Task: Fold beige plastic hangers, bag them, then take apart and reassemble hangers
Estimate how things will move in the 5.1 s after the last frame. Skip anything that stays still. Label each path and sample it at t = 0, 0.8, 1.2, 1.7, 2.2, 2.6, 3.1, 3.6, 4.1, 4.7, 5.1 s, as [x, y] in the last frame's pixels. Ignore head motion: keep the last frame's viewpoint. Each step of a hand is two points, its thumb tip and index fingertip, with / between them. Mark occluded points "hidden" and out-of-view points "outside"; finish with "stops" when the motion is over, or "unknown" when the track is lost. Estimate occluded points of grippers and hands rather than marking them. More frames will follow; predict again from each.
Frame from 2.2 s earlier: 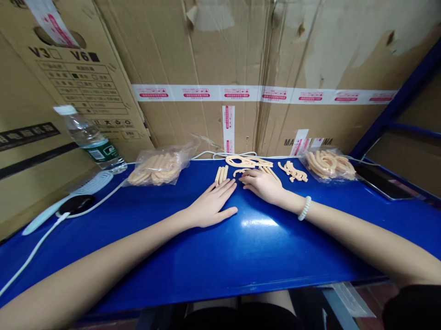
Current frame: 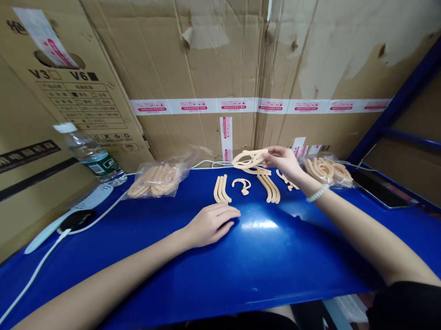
beige folding plastic hanger: [249, 159] [245, 214] [234, 214] [237, 228] [234, 237] [235, 232] [234, 235] [230, 233] [224, 229] [232, 228] [231, 226]
beige hanger end piece: hidden hidden hidden hidden hidden hidden hidden [279, 222] [294, 164] [298, 183] hidden
left hand: [232, 222]/[241, 217] [235, 212]/[231, 215] [220, 201]/[217, 207] [244, 220]/[238, 229] [245, 231]/[247, 232] [243, 224]/[247, 229] [243, 223]/[238, 236] [243, 219]/[243, 234] [239, 210]/[241, 212] [239, 211]/[240, 208] [238, 211]/[241, 205]
right hand: [259, 154]/[262, 154] [259, 208]/[262, 211] [263, 200]/[263, 202] [255, 216]/[253, 214] [253, 221]/[247, 221] [253, 218]/[248, 219] [257, 221]/[248, 226] [260, 219]/[249, 220] [299, 174]/[292, 169] [298, 180]/[294, 176] [253, 228]/[241, 224]

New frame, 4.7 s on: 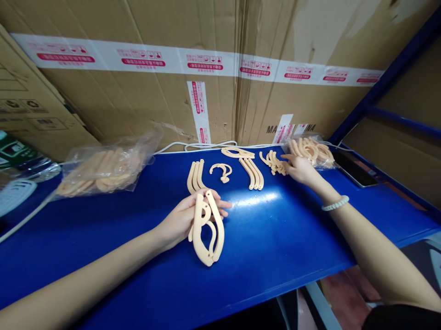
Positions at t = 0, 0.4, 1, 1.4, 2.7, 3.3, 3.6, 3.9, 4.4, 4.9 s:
beige folding plastic hanger: [207, 227] [206, 226] [209, 219] [210, 215] [204, 208] [203, 206] [204, 203] [205, 203] [205, 202] [206, 205]
curved beige hanger arm: hidden hidden hidden [250, 197] [259, 163] [258, 172] [257, 173] [252, 173] stops
left hand: [216, 204]/[217, 200] [214, 204]/[219, 196] [214, 202]/[220, 189] [213, 200]/[212, 208] [205, 192]/[208, 199] [202, 190]/[207, 195] [209, 202]/[207, 196] [209, 203]/[213, 191] [207, 202]/[208, 194] [208, 203]/[211, 197]
right hand: [284, 161]/[280, 157] [232, 225]/[218, 222] [230, 230]/[227, 234] [234, 226]/[233, 232] [265, 176]/[260, 180] [272, 180]/[263, 181] [267, 180]/[258, 179] [239, 204]/[218, 199] [230, 212]/[215, 207] [229, 213]/[212, 198]

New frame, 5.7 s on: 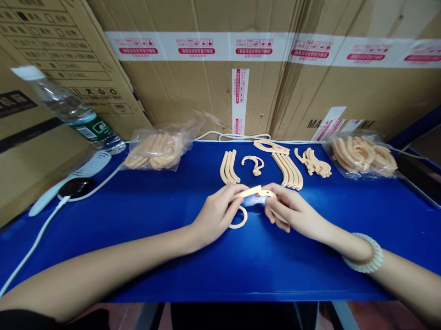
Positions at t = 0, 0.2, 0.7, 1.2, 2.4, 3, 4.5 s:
beige folding plastic hanger: [245, 196] [249, 201] [252, 206] [249, 208] [239, 203] [239, 199] [223, 190]
beige hanger end piece: [269, 194] [268, 202] [270, 210] [271, 212] [308, 158] hidden hidden
left hand: [240, 197]/[248, 191] [243, 203]/[248, 197] [249, 207]/[239, 211] [249, 207]/[238, 214] [243, 188]/[240, 183] [240, 185]/[235, 181] [254, 219]/[248, 223]
right hand: [263, 196]/[258, 198] [262, 203]/[258, 210] [257, 210]/[263, 224] [259, 210]/[271, 228] [318, 162]/[305, 164] [274, 206]/[259, 197] [256, 232]/[257, 224]

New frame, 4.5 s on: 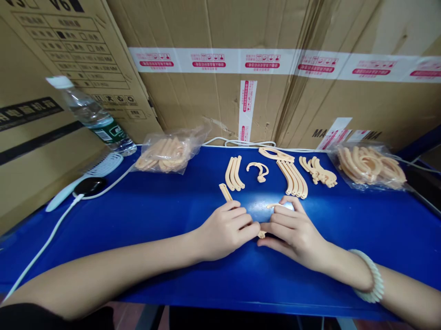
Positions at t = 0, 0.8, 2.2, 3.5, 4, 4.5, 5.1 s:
beige folding plastic hanger: [228, 196] [217, 159] [227, 173] stops
beige hanger hook: [267, 223] [274, 208] [260, 171] stops
left hand: [257, 226]/[252, 230] [223, 179]/[227, 181] [237, 201]/[242, 188] unknown
right hand: [260, 240]/[260, 232] [265, 224]/[266, 217] [285, 187]/[274, 171] unknown

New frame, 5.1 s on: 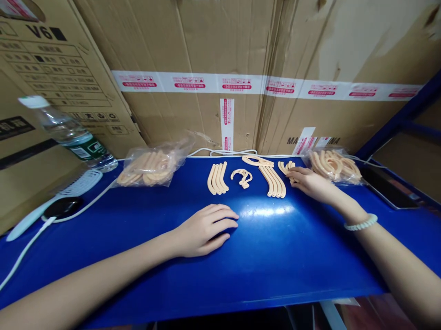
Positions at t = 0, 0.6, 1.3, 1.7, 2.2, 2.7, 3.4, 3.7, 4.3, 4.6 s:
beige folding plastic hanger: [257, 160] [257, 160] [257, 161] [256, 159] [257, 158] [262, 148] [243, 211] [241, 208] stops
left hand: [228, 234]/[239, 228] [228, 235]/[239, 229] [227, 235]/[238, 229] [227, 236]/[238, 230] [228, 236]/[238, 230] [226, 233]/[238, 228] [237, 213]/[237, 208] [227, 202]/[227, 204] [226, 198]/[226, 204] [217, 191]/[218, 200]
right hand: [291, 181]/[284, 177] [290, 173]/[283, 170] [267, 162]/[265, 160] [262, 161]/[264, 159] [262, 159]/[264, 157] [270, 143]/[273, 142] [259, 206]/[254, 193] [259, 202]/[257, 201] [260, 197]/[261, 199] [269, 186]/[273, 187]

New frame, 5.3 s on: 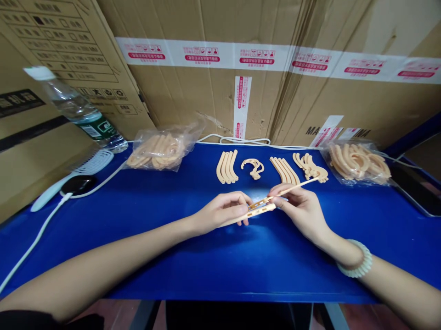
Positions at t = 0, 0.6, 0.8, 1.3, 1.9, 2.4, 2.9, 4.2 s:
beige folding plastic hanger: [254, 210] [243, 226] [242, 232] [241, 236] [232, 219] [239, 221] [241, 219] [249, 209]
beige hanger end piece: hidden hidden hidden [299, 236] [341, 146] [334, 162] hidden hidden
left hand: [253, 207]/[245, 214] [253, 210]/[256, 216] [254, 212]/[252, 224] [256, 215]/[249, 229] [254, 204]/[260, 209] [249, 200]/[256, 198] [247, 206]/[254, 196] [248, 197]/[247, 210]
right hand: [270, 198]/[271, 199] [267, 206]/[260, 210] [270, 212]/[260, 216] [272, 222]/[262, 225] [316, 160]/[307, 153] [322, 170]/[316, 167] [296, 184]/[287, 172] [265, 212]/[265, 219]

